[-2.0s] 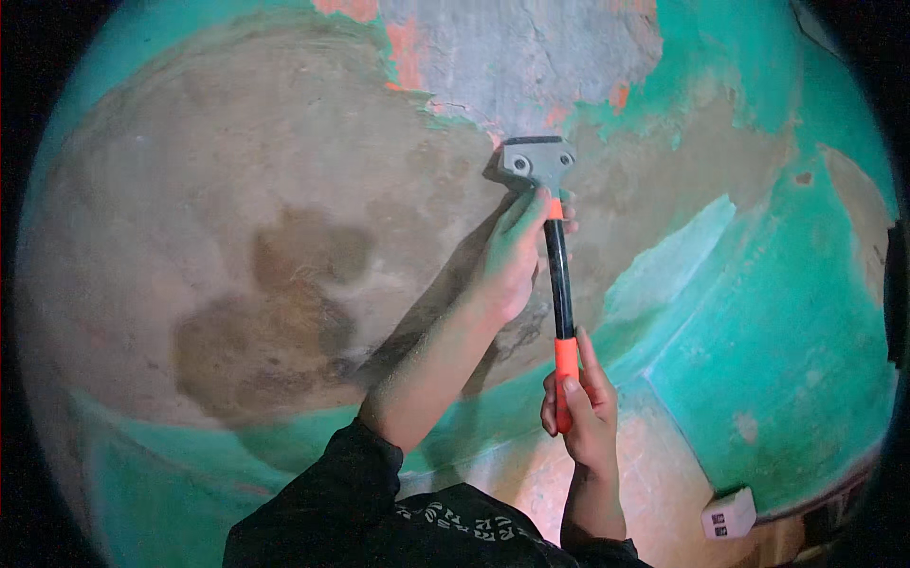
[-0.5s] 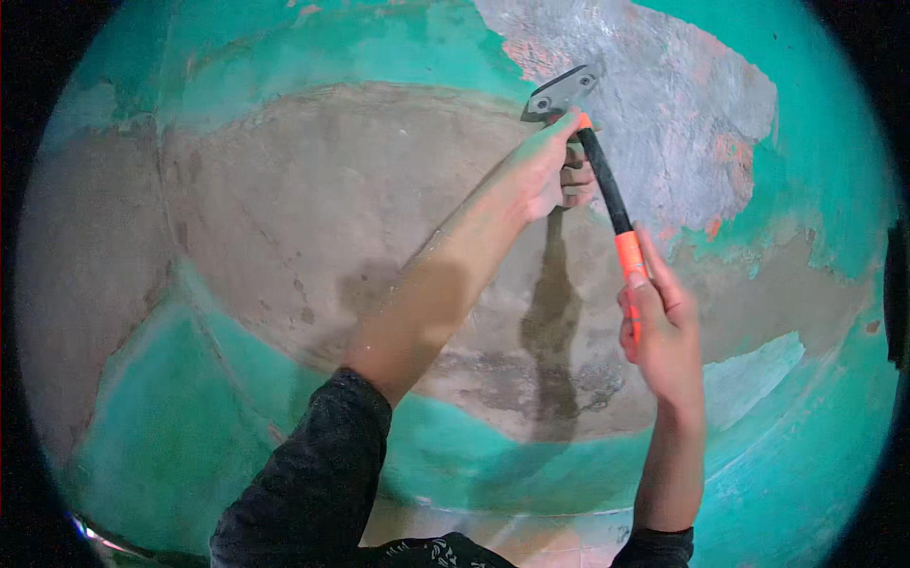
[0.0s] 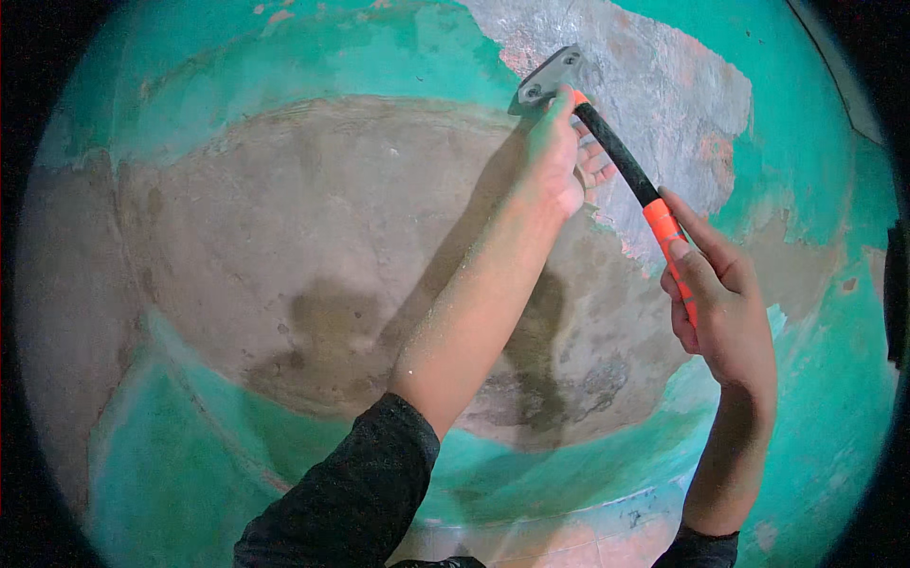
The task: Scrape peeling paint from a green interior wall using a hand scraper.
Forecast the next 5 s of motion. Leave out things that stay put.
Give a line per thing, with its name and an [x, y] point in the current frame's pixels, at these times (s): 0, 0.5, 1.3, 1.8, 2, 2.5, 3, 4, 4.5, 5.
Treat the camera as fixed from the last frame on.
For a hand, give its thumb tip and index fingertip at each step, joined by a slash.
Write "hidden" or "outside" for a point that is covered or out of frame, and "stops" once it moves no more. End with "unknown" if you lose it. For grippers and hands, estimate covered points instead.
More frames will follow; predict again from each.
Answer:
paint scraper with orange and black handle: [623, 159] [631, 146] [615, 130] [622, 143] [611, 130] [604, 116] [613, 125] [585, 93] [577, 47] [567, 49]
left hand: [558, 85]/[586, 102] [564, 76]/[595, 97] [546, 64]/[574, 82] [554, 77]/[583, 97] [539, 63]/[575, 83] [537, 51]/[569, 69] [545, 59]/[579, 84] [524, 37]/[558, 59] [513, 9]/[543, 26] [513, 13]/[541, 32]
right hand: [676, 244]/[665, 208] [693, 227]/[681, 193] [686, 203]/[674, 175] [683, 211]/[669, 181] [674, 202]/[658, 172] [666, 188]/[652, 156] [675, 192]/[656, 170] [644, 152]/[625, 131] [647, 95]/[628, 81] [641, 94]/[622, 74]

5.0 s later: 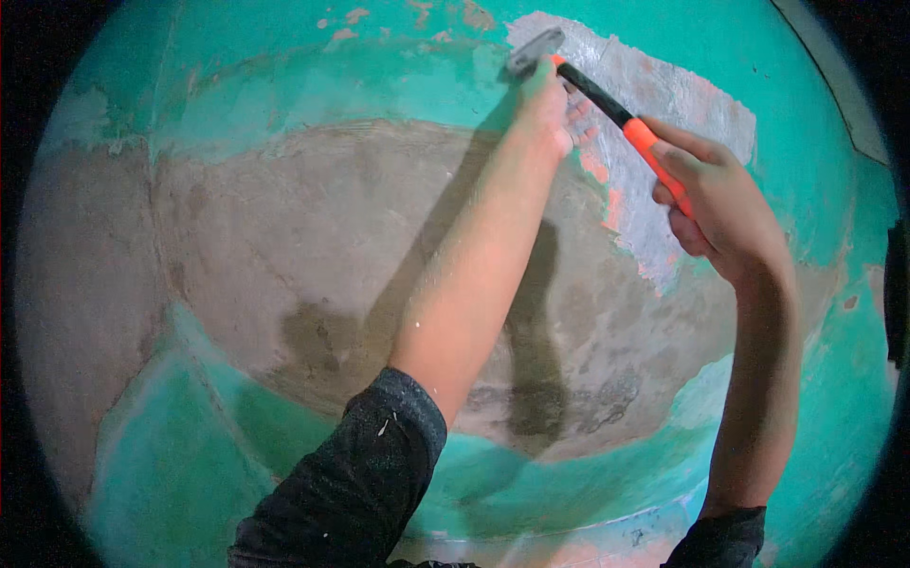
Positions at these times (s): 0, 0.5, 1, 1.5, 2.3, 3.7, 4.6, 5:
paint scraper with orange and black handle: [600, 98] [597, 91] [579, 81] [579, 87] [638, 159] [628, 152] [642, 188] [643, 176]
left hand: [552, 58]/[574, 76] [546, 50]/[565, 66] [544, 42]/[554, 56] [541, 46]/[553, 58] [583, 102]/[602, 119] [574, 97]/[594, 117] [593, 127]/[605, 144] [588, 120]/[606, 137]
right hand: [661, 146]/[645, 124] [655, 133]/[637, 116] [632, 125]/[615, 113] [627, 128]/[609, 111] [693, 218]/[676, 191] [682, 207]/[664, 180] [689, 253]/[676, 224] [694, 246]/[688, 213]

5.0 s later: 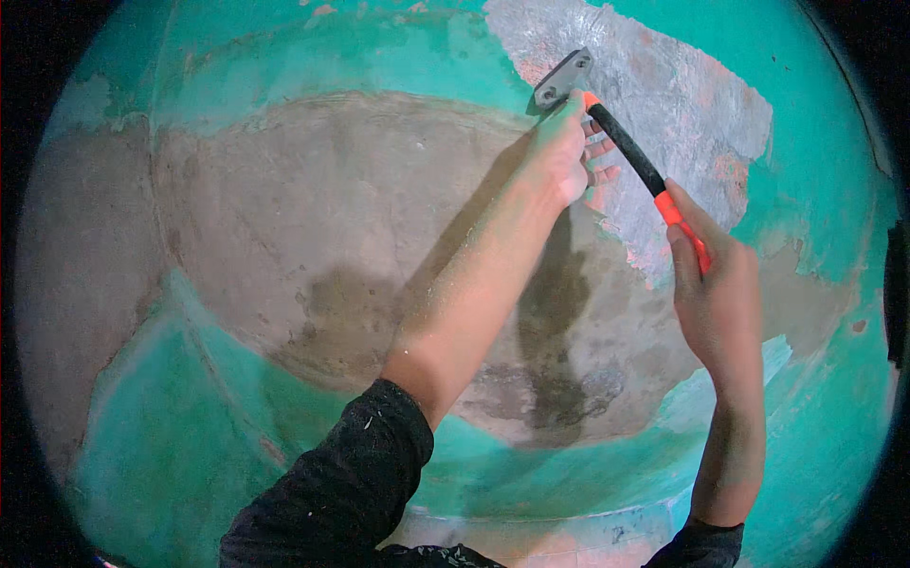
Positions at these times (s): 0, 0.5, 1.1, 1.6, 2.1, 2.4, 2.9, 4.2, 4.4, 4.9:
paint scraper with orange and black handle: [633, 153] [620, 133] [609, 118] [610, 124] [609, 124] [605, 125] [586, 99] [562, 82] [552, 61] [555, 74]
left hand: [577, 92]/[598, 111] [563, 77]/[587, 91] [549, 69]/[579, 88] [553, 71]/[577, 91] [554, 70]/[578, 93] [551, 72]/[573, 90] [538, 56]/[557, 68] [531, 47]/[538, 53] [524, 26]/[529, 30] [517, 35]/[527, 42]
right hand: [683, 236]/[680, 198] [678, 209]/[668, 174] [671, 190]/[660, 158] [669, 194]/[660, 162] [669, 192]/[658, 157] [662, 195]/[650, 167] [650, 172]/[639, 135] [616, 144]/[601, 119] [612, 120]/[594, 100] [598, 124]/[586, 104]

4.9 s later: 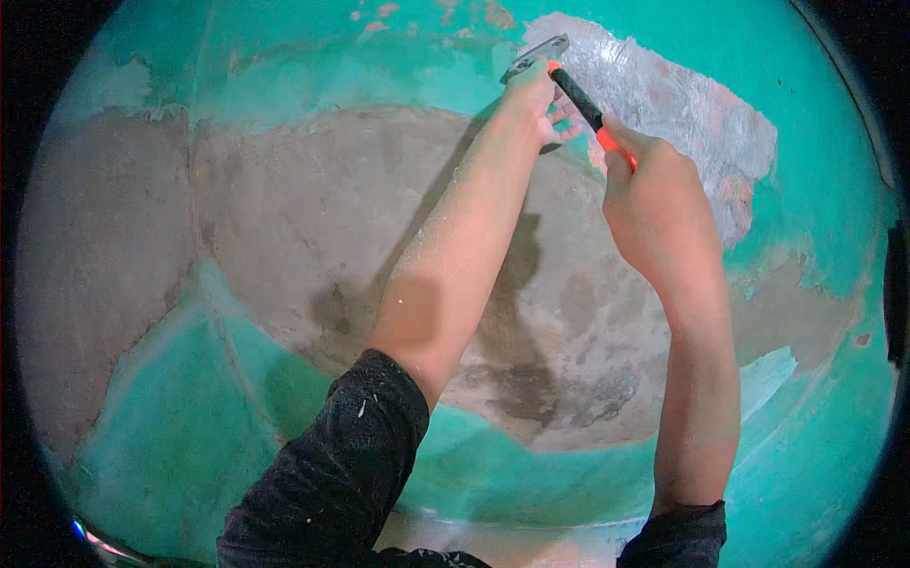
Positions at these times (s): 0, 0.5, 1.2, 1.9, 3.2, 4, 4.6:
paint scraper with orange and black handle: [582, 102] [576, 76] [579, 76] [569, 82] [572, 75] [570, 68] [573, 79]
left hand: [547, 62]/[556, 70] [546, 45]/[553, 52] [548, 44]/[556, 50] [535, 42]/[547, 55] [553, 43]/[559, 61] [547, 32]/[562, 54] [554, 41]/[558, 58]
right hand: [620, 152]/[609, 132] [617, 130]/[608, 110] [624, 136]/[612, 112] [611, 136]/[599, 110] [607, 137]/[602, 109] [602, 128]/[594, 103] [598, 135]/[596, 111]

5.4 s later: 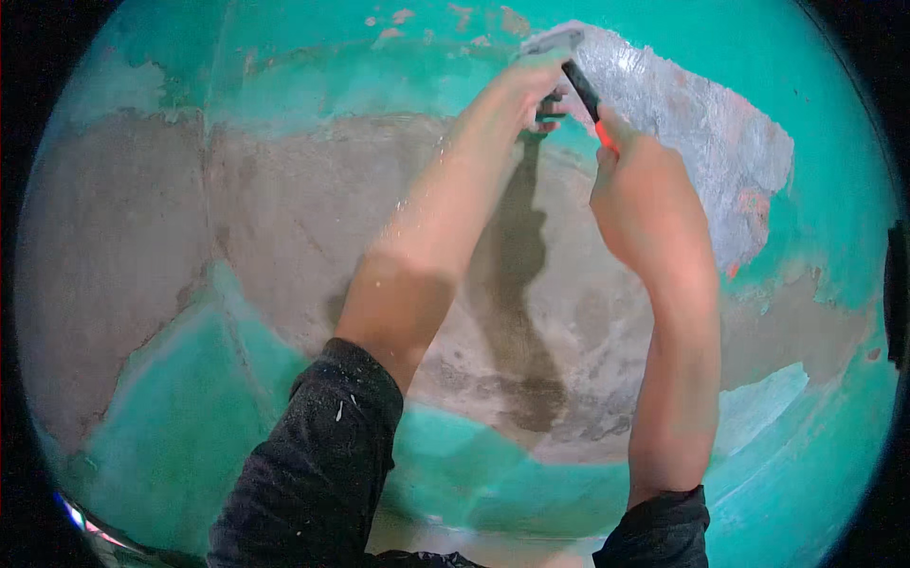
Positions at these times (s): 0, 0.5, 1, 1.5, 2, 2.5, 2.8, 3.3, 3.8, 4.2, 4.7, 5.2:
paint scraper with orange and black handle: [584, 91] [579, 84] [571, 148] [611, 348] [603, 504] [601, 524] [627, 533] [680, 540] [702, 519] [703, 507] [701, 504] [691, 511]
left hand: [569, 57]/[571, 77] [565, 51]/[566, 72] [557, 100]/[556, 117] [598, 293]/[595, 301] [598, 482]/[595, 479] [603, 496]/[599, 500] [631, 506]/[627, 512] [675, 517]/[673, 519] [699, 499]/[694, 501] [696, 492]/[686, 497] [698, 488]/[690, 491] [687, 493]/[680, 497]
right hand: [613, 155]/[608, 125] [616, 157]/[610, 122] [593, 227]/[594, 182] [613, 427]/[627, 391] [606, 555]/[615, 532] [594, 567]/[605, 549] outside/[629, 559] [691, 567]/[691, 553] [713, 541]/[702, 537] [719, 522]/[712, 512] [716, 519]/[704, 513] [703, 529]/[694, 522]

